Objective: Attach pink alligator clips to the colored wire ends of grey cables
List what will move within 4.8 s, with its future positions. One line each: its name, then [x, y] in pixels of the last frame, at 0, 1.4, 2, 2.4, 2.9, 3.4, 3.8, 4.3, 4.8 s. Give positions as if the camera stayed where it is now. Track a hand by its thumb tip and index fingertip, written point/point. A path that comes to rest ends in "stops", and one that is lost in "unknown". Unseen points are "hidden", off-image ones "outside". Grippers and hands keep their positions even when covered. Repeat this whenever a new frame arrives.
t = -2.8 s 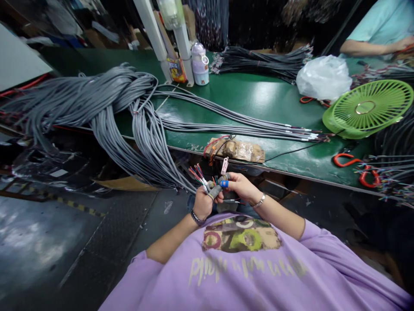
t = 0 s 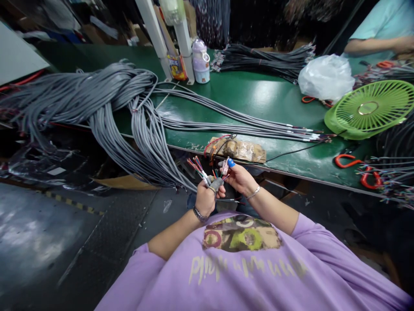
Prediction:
bunch of grey cables with colored wire ends: [204, 177] [208, 174] [206, 174] [203, 185] [206, 187] [201, 185] [206, 178] [204, 182] [205, 184]
left hand: [222, 177]/[220, 185] [225, 175]/[221, 182] [224, 176]/[221, 182] [219, 185]/[216, 191] [222, 190]/[219, 197] [218, 184]/[217, 190] [223, 179]/[221, 185] [221, 184]/[220, 189] [220, 184]/[219, 191]
right hand: [228, 157]/[222, 164] [229, 160]/[222, 168] [231, 158]/[223, 168] [228, 177]/[223, 182] [220, 186]/[223, 187] [230, 172]/[227, 180] [229, 157]/[221, 165] [232, 159]/[224, 171] [222, 182]/[225, 185]

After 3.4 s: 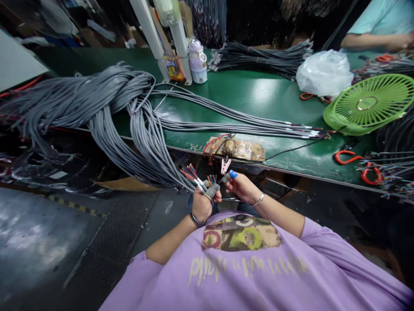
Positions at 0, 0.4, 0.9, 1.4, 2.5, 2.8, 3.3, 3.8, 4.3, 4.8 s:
bunch of grey cables with colored wire ends: [201, 185] [205, 178] [203, 182] [204, 184] [205, 178] [206, 178] [205, 184] [210, 186] [205, 179] [209, 178]
right hand: [230, 171]/[227, 180] [228, 156]/[221, 164] [232, 159]/[224, 170] [222, 182]/[225, 184] [230, 159]/[224, 170] [229, 155]/[222, 165] [227, 171]/[224, 180] [222, 183]/[223, 184] [229, 157]/[222, 167] [228, 153]/[221, 163]

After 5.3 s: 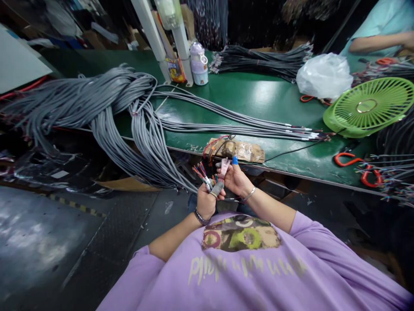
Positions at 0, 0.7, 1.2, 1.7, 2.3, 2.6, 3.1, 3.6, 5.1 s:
bunch of grey cables with colored wire ends: [207, 182] [213, 190] [217, 198] [212, 188] [204, 185] [206, 187] [210, 188] [205, 185] [209, 184]
left hand: [222, 182]/[221, 188] [224, 190]/[225, 193] [225, 199]/[228, 207] [224, 187]/[225, 196] [219, 185]/[219, 193] [220, 187]/[221, 195] [224, 189]/[225, 197] [220, 185]/[221, 193] [225, 184]/[225, 191]
right hand: [234, 155]/[222, 167] [225, 182]/[223, 184] [230, 191]/[229, 193] [224, 186]/[226, 188] [222, 184]/[226, 186] [225, 182]/[224, 185] [220, 185]/[221, 186] [231, 169]/[228, 178] [227, 161]/[222, 168]

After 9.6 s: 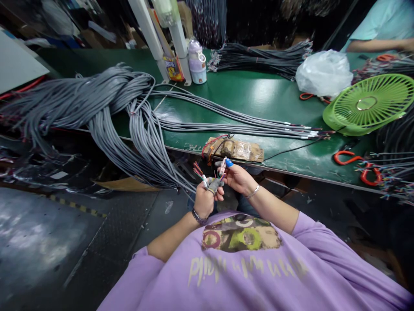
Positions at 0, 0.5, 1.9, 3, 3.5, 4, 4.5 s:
bunch of grey cables with colored wire ends: [204, 180] [207, 179] [209, 187] [209, 177] [206, 183] stops
left hand: [219, 179]/[220, 186] [221, 179]/[221, 187] [223, 189]/[222, 197] [224, 178]/[223, 185] stops
right hand: [225, 159]/[221, 165] [225, 158]/[221, 165] [222, 181]/[225, 183] [225, 155]/[220, 165] [228, 157]/[220, 166] [228, 158]/[221, 167] [231, 156]/[222, 167]

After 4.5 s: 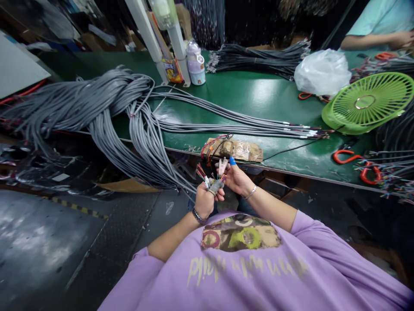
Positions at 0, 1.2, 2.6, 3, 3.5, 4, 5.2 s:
bunch of grey cables with colored wire ends: [206, 181] [214, 189] [208, 178] [209, 180] [206, 182] [207, 179] [206, 186]
left hand: [221, 180]/[221, 187] [228, 192]/[226, 199] [223, 181]/[223, 186] [225, 181]/[224, 187] [221, 182]/[223, 187] [222, 180]/[223, 185] [219, 185]/[220, 190]
right hand: [230, 156]/[221, 167] [222, 187]/[224, 188] [229, 158]/[221, 168] [229, 155]/[219, 164] [225, 160]/[220, 166] [229, 157]/[221, 169] [221, 183]/[223, 184]

